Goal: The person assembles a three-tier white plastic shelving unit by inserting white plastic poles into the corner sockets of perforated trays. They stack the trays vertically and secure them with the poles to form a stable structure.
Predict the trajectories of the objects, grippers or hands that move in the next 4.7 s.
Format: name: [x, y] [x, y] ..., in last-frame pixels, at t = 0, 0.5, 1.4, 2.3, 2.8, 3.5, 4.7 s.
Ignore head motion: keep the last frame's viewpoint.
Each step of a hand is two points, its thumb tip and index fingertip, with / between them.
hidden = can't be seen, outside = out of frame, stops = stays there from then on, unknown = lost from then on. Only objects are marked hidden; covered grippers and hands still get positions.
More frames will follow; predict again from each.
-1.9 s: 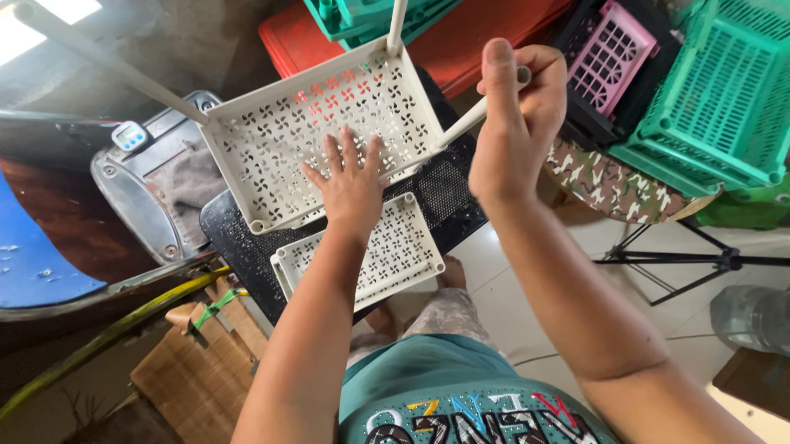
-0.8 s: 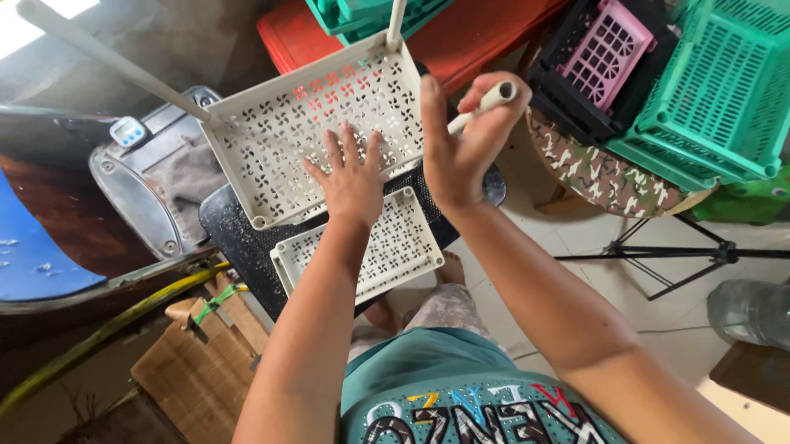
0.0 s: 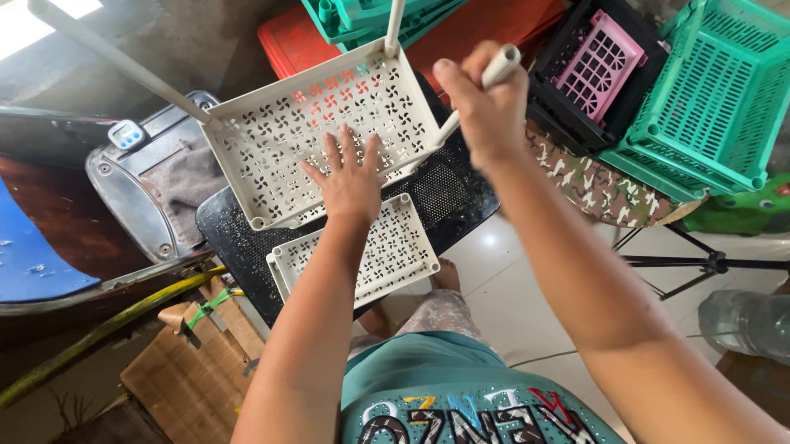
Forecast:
white perforated tray with two attached poles: [321, 133] [326, 133] [322, 135] [314, 139] [314, 139] [313, 154] [316, 138]
white plastic pole: [462, 109] [468, 113] [468, 116] [426, 135] stops
white plastic pole: hidden hidden hidden hidden [334, 203] [241, 210] [206, 215]
white perforated tray: [374, 253] [374, 253] [374, 253] [349, 254] [303, 313] stops
left hand: [381, 177]/[372, 135] [379, 178]/[373, 135] [384, 182]/[373, 137] [225, 260]/[197, 251] [247, 248]/[207, 225] [264, 237]/[230, 211] [264, 234]/[255, 215]
right hand: [442, 66]/[474, 92] [457, 58]/[491, 74] [453, 55]/[486, 49] [406, 262]/[401, 257] [346, 177]/[346, 170] [201, 236]/[199, 216] [59, 291]/[142, 257]

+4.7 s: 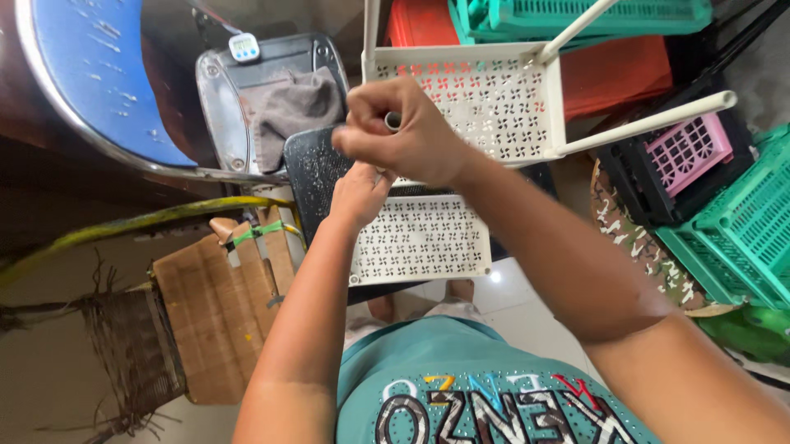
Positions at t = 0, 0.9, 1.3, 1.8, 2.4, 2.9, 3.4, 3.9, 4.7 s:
white perforated tray with two attached poles: [464, 109] [462, 106] [463, 103] [463, 97] [457, 100] [461, 100] [468, 106] [467, 106] [466, 128]
white plastic pole: [390, 128] [387, 120] [391, 132] [394, 126] [399, 118] [408, 124] [404, 111] [402, 129] [426, 126]
left hand: [394, 172]/[388, 154] [393, 172]/[389, 157] [395, 172]/[386, 160] [391, 176]/[389, 153] [396, 170]/[391, 148] [400, 168]/[392, 155] [403, 165]/[398, 145] [399, 169]/[393, 150] [370, 259]/[348, 251]
right hand: [333, 125]/[394, 125] [333, 123]/[385, 121] [329, 122]/[375, 133] [347, 118]/[393, 116] [350, 119]/[390, 106] [356, 112]/[400, 102] [350, 113]/[392, 102] [371, 162]/[392, 109] [478, 266]/[492, 252]

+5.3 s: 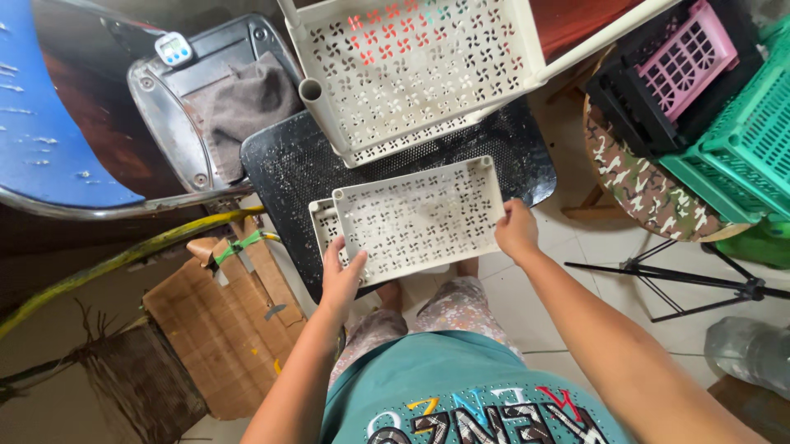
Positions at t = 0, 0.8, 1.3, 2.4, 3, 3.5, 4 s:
white plastic pole: [326, 121] [326, 121] hidden [147, 151] [171, 155] [172, 165] [176, 156]
white perforated tray: [420, 220] [489, 180] [510, 212] outside outside outside outside
left hand: [363, 254]/[346, 237] [354, 244]/[314, 182] [211, 248]/[158, 127] outside/[94, 44] [7, 103]/[165, 106] [61, 65]/[155, 97] [74, 74]/[143, 59]
right hand: [505, 218]/[505, 210] [660, 162]/[672, 145] [780, 182]/[789, 181] [214, 29]/[62, 2] [216, 55]/[112, 30] [207, 80]/[113, 50] unknown

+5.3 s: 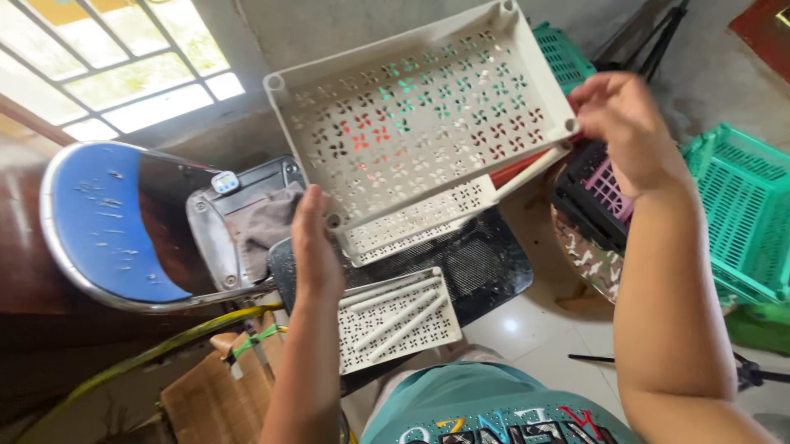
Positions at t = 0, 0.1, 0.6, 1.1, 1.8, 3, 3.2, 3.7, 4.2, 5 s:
white perforated tray with two attached poles: [417, 222] [417, 222] [439, 190] [447, 195] [447, 195] [453, 215] [480, 214] [505, 191] [485, 212] [485, 212]
white plastic pole: [528, 175] [543, 168] [540, 154] [529, 163] [530, 168] [489, 219] [471, 234] hidden hidden hidden
white plastic pole: [344, 244] [355, 233] [377, 211] [376, 213] [376, 213] [331, 188] hidden hidden hidden hidden
white perforated tray: [417, 113] [426, 108] [404, 86] [404, 94] [389, 102] [383, 116] [406, 108] [404, 102] [391, 97] [402, 96]
left hand: [309, 191]/[328, 182] [308, 189]/[295, 181] [541, 123]/[533, 110] [523, 126]/[521, 126] [503, 140]/[505, 136] [377, 166]/[353, 158] [364, 146]/[368, 141] [511, 178]/[492, 161] [436, 165]/[417, 196] [450, 168]/[426, 195]
right hand: [574, 112]/[584, 85] [577, 145]/[581, 110] [527, 148]/[518, 140] [512, 152]/[509, 146] outside/[584, 69] [505, 59]/[497, 53] [530, 75]/[519, 69] [507, 100]/[510, 103] [499, 84]/[497, 92] [550, 47]/[529, 121]

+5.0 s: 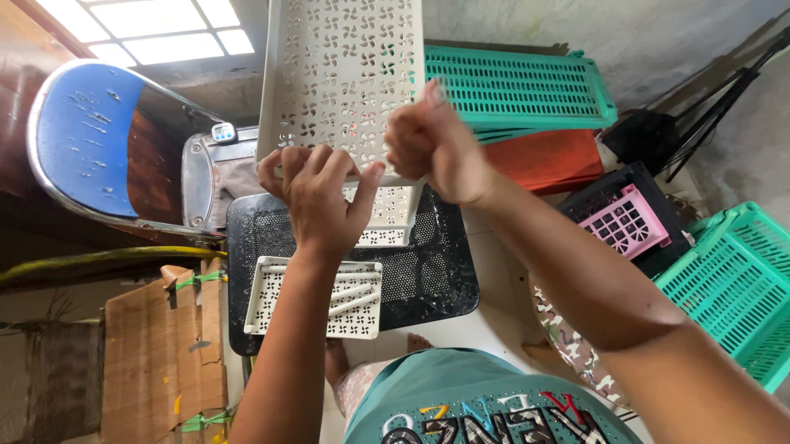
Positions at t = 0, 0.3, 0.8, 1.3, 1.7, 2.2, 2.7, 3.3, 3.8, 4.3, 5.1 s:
white perforated tray with two attached poles: [385, 212] [385, 212] [361, 214] [371, 187] [345, 182] [371, 218] stops
white perforated tray: [346, 76] [345, 76] [350, 78] [325, 76] [323, 82] [316, 87] [319, 85] [318, 80] [329, 87] [329, 113] [325, 115]
left hand: [380, 162]/[353, 182] [377, 167]/[350, 185] [428, 204]/[413, 190] [337, 210]/[333, 215] [262, 189]/[253, 186] [360, 179]/[344, 150] [378, 132]/[375, 131] [381, 135]/[378, 131] [373, 157]/[369, 159] [396, 127]/[373, 86] [406, 144]/[379, 100]
right hand: [469, 63]/[455, 136] [457, 90]/[444, 149] [424, 64]/[420, 83] [374, 100]/[380, 108] [322, 148]/[325, 150] [541, 62]/[524, 100] [478, 1]/[487, 62] [478, 21]/[486, 72] [452, 166]/[437, 157] outside/[569, 40] outside/[500, 32]

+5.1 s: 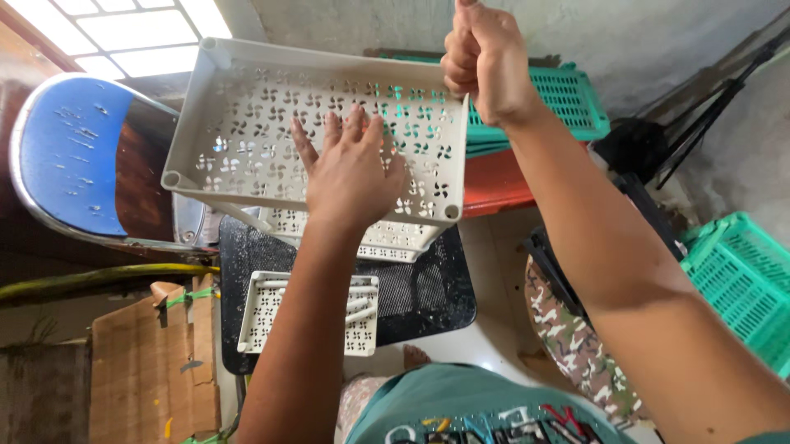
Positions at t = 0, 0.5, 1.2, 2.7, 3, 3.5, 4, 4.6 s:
white perforated tray: [321, 133] [335, 142] [425, 152] [440, 152] stops
white plastic pole: [355, 305] [355, 305] [355, 305] [355, 305] [355, 305] [268, 301] [281, 302] [201, 304]
left hand: [401, 159]/[374, 116] [208, 91]/[207, 76] [310, 99]/[308, 77] [279, 253]/[281, 252] [298, 293]/[304, 291] [299, 315]/[305, 313] [294, 318]/[300, 314] [238, 270]/[244, 266]
right hand: outside/[488, 50] outside/[366, 18] outside [251, 263]/[280, 283] [317, 292]/[325, 294] [354, 311]/[349, 308] [364, 318]/[353, 311] [347, 305]/[347, 295]

